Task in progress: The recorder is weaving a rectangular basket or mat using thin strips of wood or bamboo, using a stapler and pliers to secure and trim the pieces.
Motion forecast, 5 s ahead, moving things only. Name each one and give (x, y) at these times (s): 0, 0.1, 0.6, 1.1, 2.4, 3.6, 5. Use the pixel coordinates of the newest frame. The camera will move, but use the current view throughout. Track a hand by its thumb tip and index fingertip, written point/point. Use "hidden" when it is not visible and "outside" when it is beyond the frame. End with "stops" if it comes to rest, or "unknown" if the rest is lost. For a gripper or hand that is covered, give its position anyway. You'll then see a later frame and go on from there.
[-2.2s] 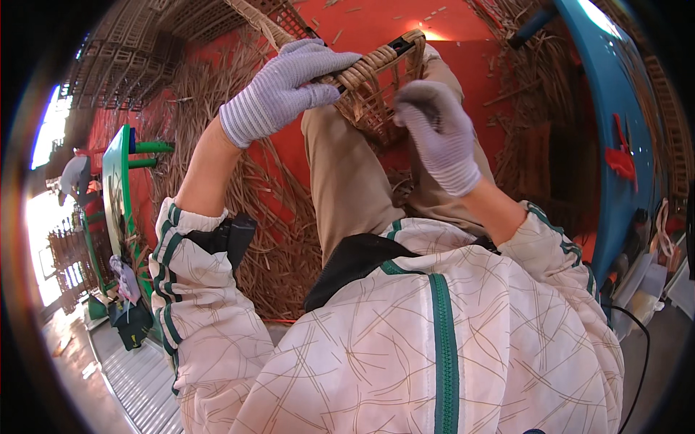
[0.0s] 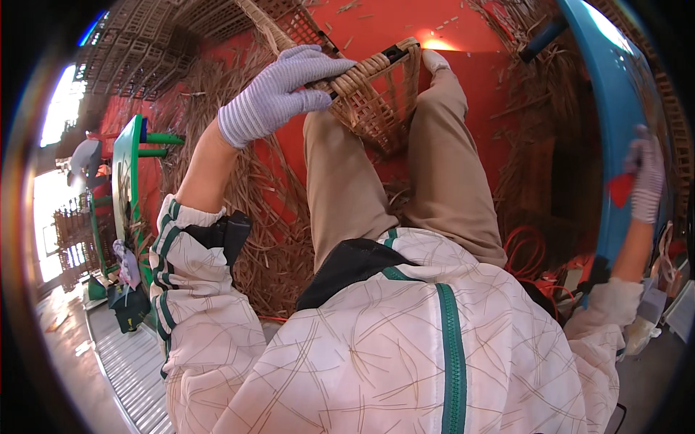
scissors with red-wrapped handles: (628, 179) (592, 152) (393, 130) (388, 125) (382, 147) (381, 123) (370, 102)
right hand: (638, 144)/(632, 139) (570, 138)/(559, 132) (400, 138)/(398, 147) (382, 127)/(378, 137) (394, 162)/(381, 169) (362, 118)/(356, 100) (354, 100)/(352, 107)

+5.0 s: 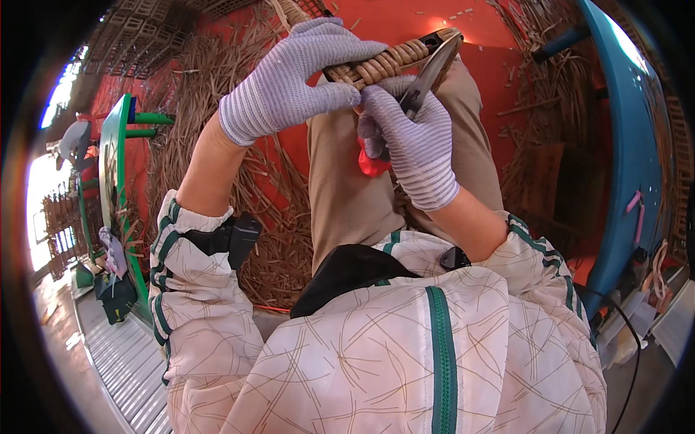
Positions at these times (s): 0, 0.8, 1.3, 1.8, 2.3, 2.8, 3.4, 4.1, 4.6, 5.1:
scissors with red-wrapped handles: (413, 102) (411, 114) (408, 114) (397, 125) (401, 116) (417, 120) (400, 113) (385, 114) (400, 129) (403, 120)
left hand: (354, 94)/(380, 48) (358, 98)/(381, 47) (342, 96)/(379, 46) (344, 101)/(374, 51) (342, 98)/(378, 48) stops
right hand: (373, 91)/(369, 98) (369, 101)/(375, 95) (369, 105)/(382, 87) (366, 109)/(378, 86) (364, 103)/(377, 88) (413, 129)/(413, 134) (394, 122)/(400, 121) (378, 119)/(371, 121) (393, 137)/(393, 154) (400, 130)/(400, 141)

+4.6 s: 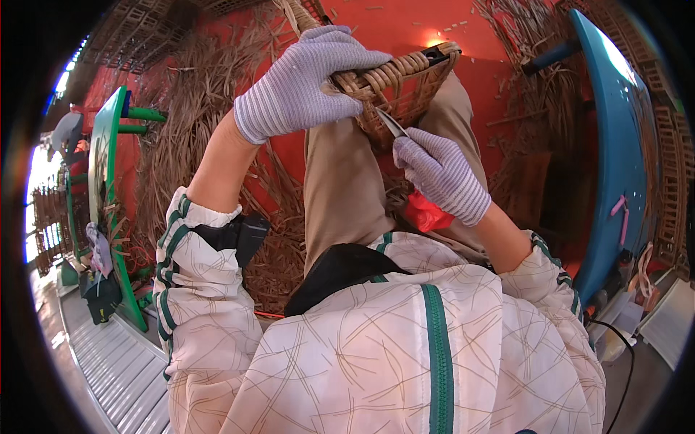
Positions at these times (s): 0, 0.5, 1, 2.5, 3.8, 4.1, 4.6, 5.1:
woven wicker basket: (388, 82) (387, 82) (389, 83) (387, 84) (387, 82) (388, 84) (389, 53) (381, 77)
scissors with red-wrapped handles: (402, 133) (406, 124) (404, 124) (407, 121) (395, 124) (392, 127) (611, 179) hidden
right hand: (396, 141)/(394, 157) (403, 134)/(401, 145) (402, 132)/(397, 137) (403, 130)/(400, 140) (390, 134)/(384, 146) (392, 136)/(387, 147) (613, 167)/(613, 174) (516, 79)/(513, 64)

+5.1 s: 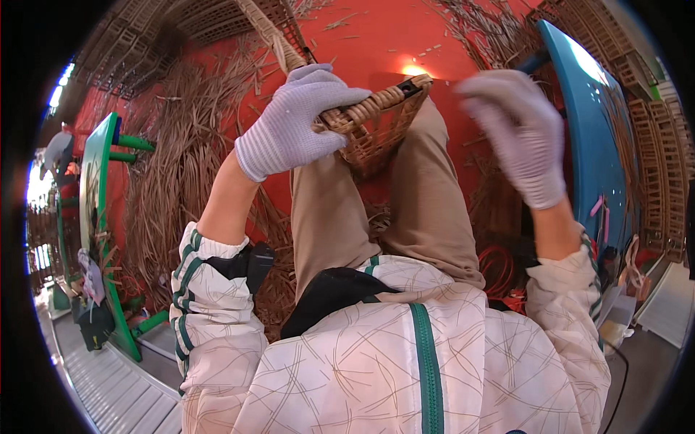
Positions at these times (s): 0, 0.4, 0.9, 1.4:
woven wicker basket: (358, 114) (317, 119) (316, 125) (316, 125)
left hand: (340, 132)/(364, 94) (337, 135)/(347, 100) (332, 137)/(345, 105) (334, 135)/(340, 103)
right hand: (481, 106)/(478, 92) (352, 126)/(344, 114) (344, 120)/(339, 111) (335, 116)/(336, 108)

